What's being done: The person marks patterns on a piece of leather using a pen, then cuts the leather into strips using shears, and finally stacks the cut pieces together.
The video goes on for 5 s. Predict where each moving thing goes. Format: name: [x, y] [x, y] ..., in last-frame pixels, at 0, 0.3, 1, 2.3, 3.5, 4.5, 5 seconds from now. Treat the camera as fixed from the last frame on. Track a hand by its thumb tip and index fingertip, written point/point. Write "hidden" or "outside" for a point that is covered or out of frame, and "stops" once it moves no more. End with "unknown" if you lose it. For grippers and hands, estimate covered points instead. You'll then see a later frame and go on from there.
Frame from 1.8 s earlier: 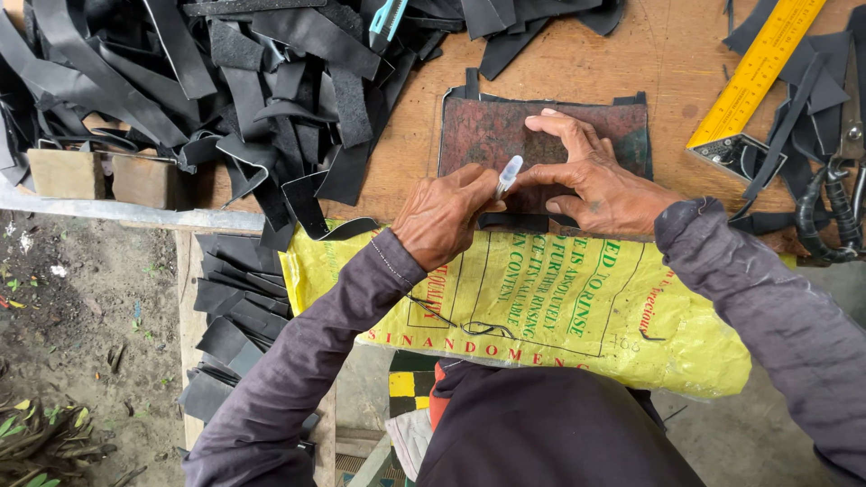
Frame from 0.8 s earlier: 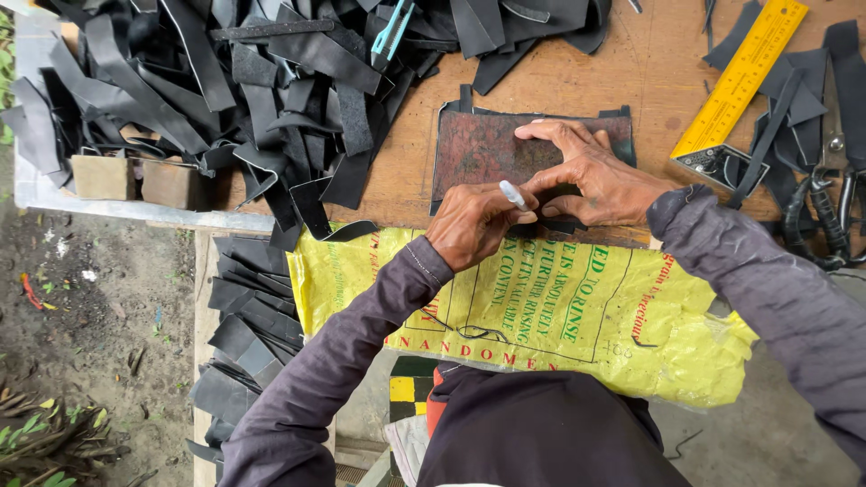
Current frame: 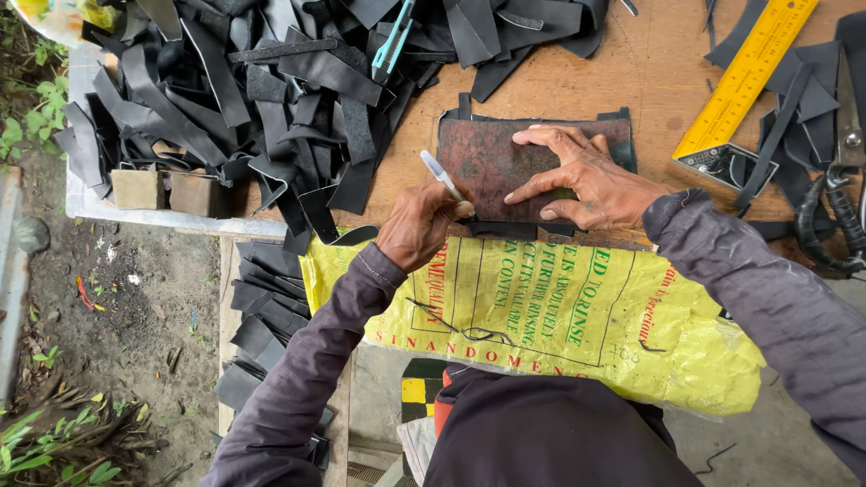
white pen: [442, 179] [481, 184] [507, 180] [526, 189] [564, 199] [569, 189] [574, 190]
reddish-brown pattern template: [533, 170] [532, 171] [518, 172] [508, 175] [510, 178] [516, 174] [518, 174]
left hand: [468, 206]/[468, 200] [492, 209]/[496, 203] [524, 210]/[520, 202] [525, 218]/[516, 209] [553, 224]/[558, 208] [563, 219]/[568, 200] [570, 217]/[574, 199]
right hand: [548, 223]/[515, 206] [549, 224]/[518, 207] [555, 226]/[535, 207] [569, 229]/[544, 210] [575, 227]/[556, 208] [590, 220]/[579, 201] [606, 225]/[585, 202]

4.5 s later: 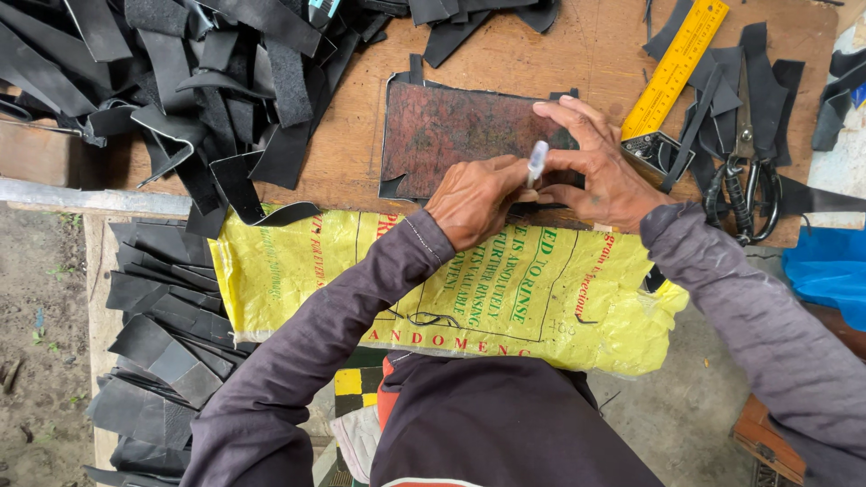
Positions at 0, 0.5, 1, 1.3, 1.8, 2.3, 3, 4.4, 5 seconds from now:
white pen: [536, 165] [541, 168] [546, 170] [554, 173] [570, 194] [547, 182] [507, 128] [317, 127] [314, 115]
reddish-brown pattern template: [478, 146] [480, 147] [480, 146] [482, 147] [481, 146] [484, 143] [479, 140] [460, 148] [703, 40]
left hand: [527, 195]/[534, 176] [534, 194]/[540, 177] [540, 199]/[549, 168] [548, 201]/[557, 174] [555, 210]/[564, 194] [546, 203]/[550, 192] [510, 173]/[517, 159] [335, 165]/[309, 176] [335, 153]/[302, 168]
right hand: [545, 200]/[538, 180] [560, 206]/[543, 181] [562, 203]/[543, 179] [565, 203]/[543, 180] [572, 195]/[538, 174] [577, 197]/[542, 172] [567, 192]/[540, 173] [484, 163]/[442, 89] outside

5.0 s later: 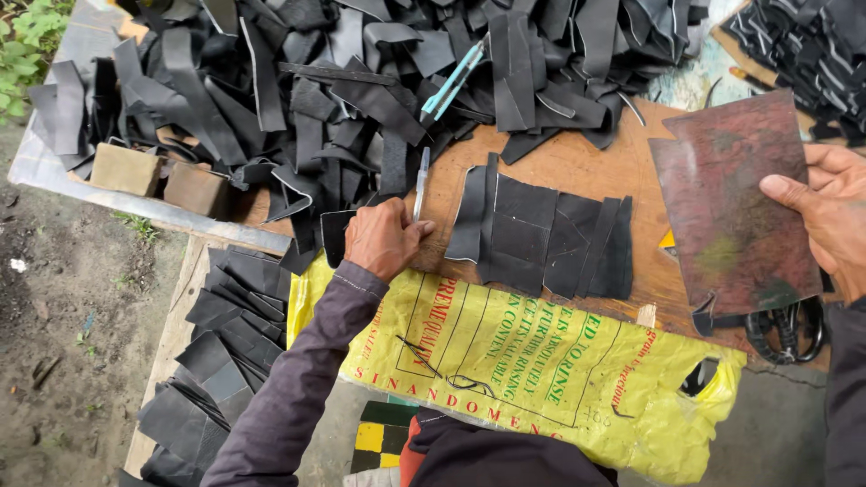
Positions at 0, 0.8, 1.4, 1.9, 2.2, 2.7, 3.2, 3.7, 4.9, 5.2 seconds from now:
white pen: [419, 193] [447, 201] [458, 193] [451, 191] stops
reddish-brown pattern template: [737, 203] [719, 227] stops
small curved black leather piece: [465, 216] [465, 216] [465, 216] [478, 214] [480, 211] [488, 215] [491, 223] [503, 261] [528, 284] [515, 290]
left hand: [430, 225]/[400, 230] [446, 230]/[428, 230] [473, 227]/[455, 222] [494, 223]/[482, 181] [494, 224]/[485, 204] [484, 240]/[469, 204] [479, 258]/[469, 232] [487, 269]/[492, 249] [499, 293]/[518, 265] [494, 297]/[508, 275]
right hand: [764, 179]/[770, 160] [708, 334]/[746, 281] [729, 296]/[735, 289] [715, 324]/[721, 314] [553, 221]/[556, 213] [529, 225]/[527, 218] [503, 219]/[519, 212] [511, 263]/[507, 220] [526, 290]/[521, 288] [512, 290]/[518, 285]

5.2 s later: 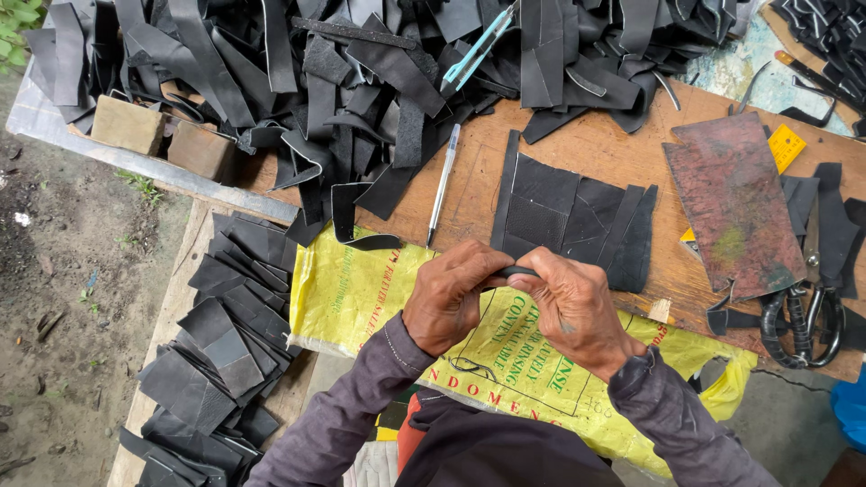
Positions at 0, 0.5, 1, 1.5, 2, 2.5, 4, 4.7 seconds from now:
small curved black leather piece: [514, 272] [505, 280] [501, 280] [512, 287] [479, 329] [477, 183] [497, 181] [497, 182]
black leather panel with narrow strip: [536, 207] [536, 207] [536, 207] [536, 207] [536, 207] [536, 207] [549, 216] [561, 212]
left hand: [492, 280]/[509, 257] [480, 289]/[502, 270] [494, 302]/[504, 268] [484, 297]/[503, 278] [481, 344]/[491, 313] [473, 219]/[468, 188] [481, 204]/[491, 174] [495, 208]/[482, 184]
right hand: [512, 274]/[518, 269] [501, 292]/[513, 286] [511, 284]/[518, 283] [506, 289]/[516, 289] [488, 330]/[515, 330] [530, 176]/[538, 155] [513, 172]/[527, 124] [528, 151]/[532, 128]

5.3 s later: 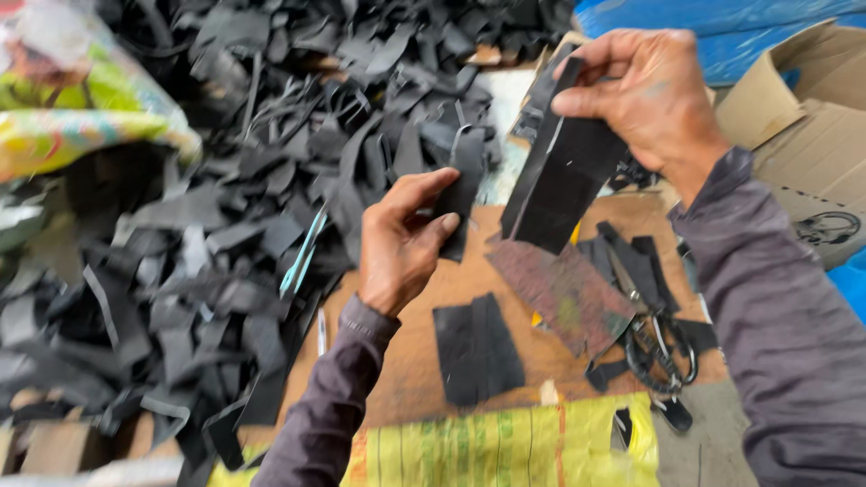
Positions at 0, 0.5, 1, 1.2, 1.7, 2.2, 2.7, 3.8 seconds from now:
small curved black leather piece: [460, 189] [590, 58] [595, 50] [597, 49] [599, 51] [603, 49] [584, 43] [586, 38]
black leather panel with narrow strip: [562, 169] [693, 40] [636, 63] stops
left hand: [453, 222]/[453, 177] [574, 79]/[592, 39] [577, 67]/[596, 34] [582, 68]/[598, 34] [581, 74]/[593, 43] [585, 68]/[593, 35] [579, 50]/[583, 19] [567, 59]/[578, 13]
right hand: [557, 106]/[564, 73] outside [627, 30]/[635, 10] [627, 30]/[636, 12] [633, 24]/[642, 7] [634, 24]/[642, 7] [639, 21]/[647, 2] [635, 7]/outside

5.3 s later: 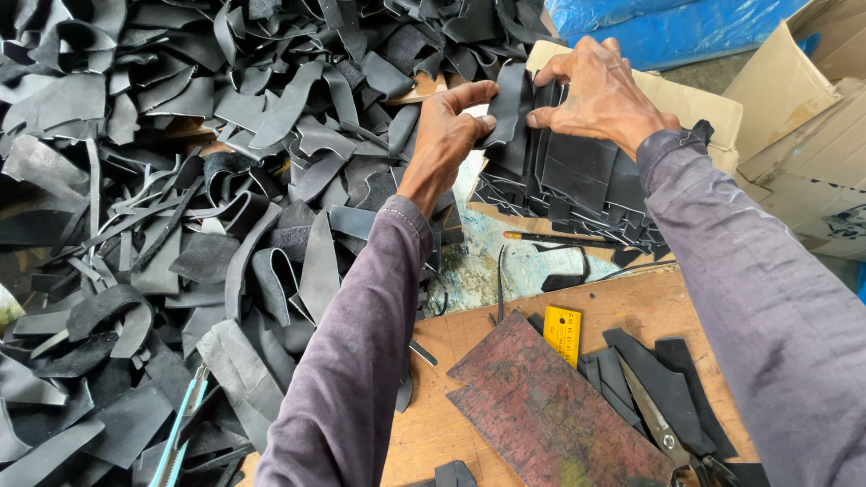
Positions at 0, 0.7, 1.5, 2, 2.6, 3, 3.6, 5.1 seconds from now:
small curved black leather piece: [506, 108] [519, 120] [513, 109] [506, 102] [513, 104] [494, 99] [522, 122] [526, 124]
black leather panel with narrow strip: [575, 156] [575, 156] [576, 157] [569, 165] [568, 162] [560, 141] stops
left hand: [493, 120]/[497, 84] [504, 139]/[511, 106] [494, 118]/[497, 104] [488, 114]/[491, 95] [495, 114]/[498, 96] [482, 115]/[494, 89] [504, 133]/[520, 106] [511, 148]/[509, 117]
right hand: [531, 127]/[542, 82] [548, 104]/[555, 76] [551, 99]/[557, 85] [532, 131]/[542, 105] [546, 116]/[548, 103] [550, 176]/[546, 145] [531, 214]/[530, 162] [539, 206]/[533, 169]

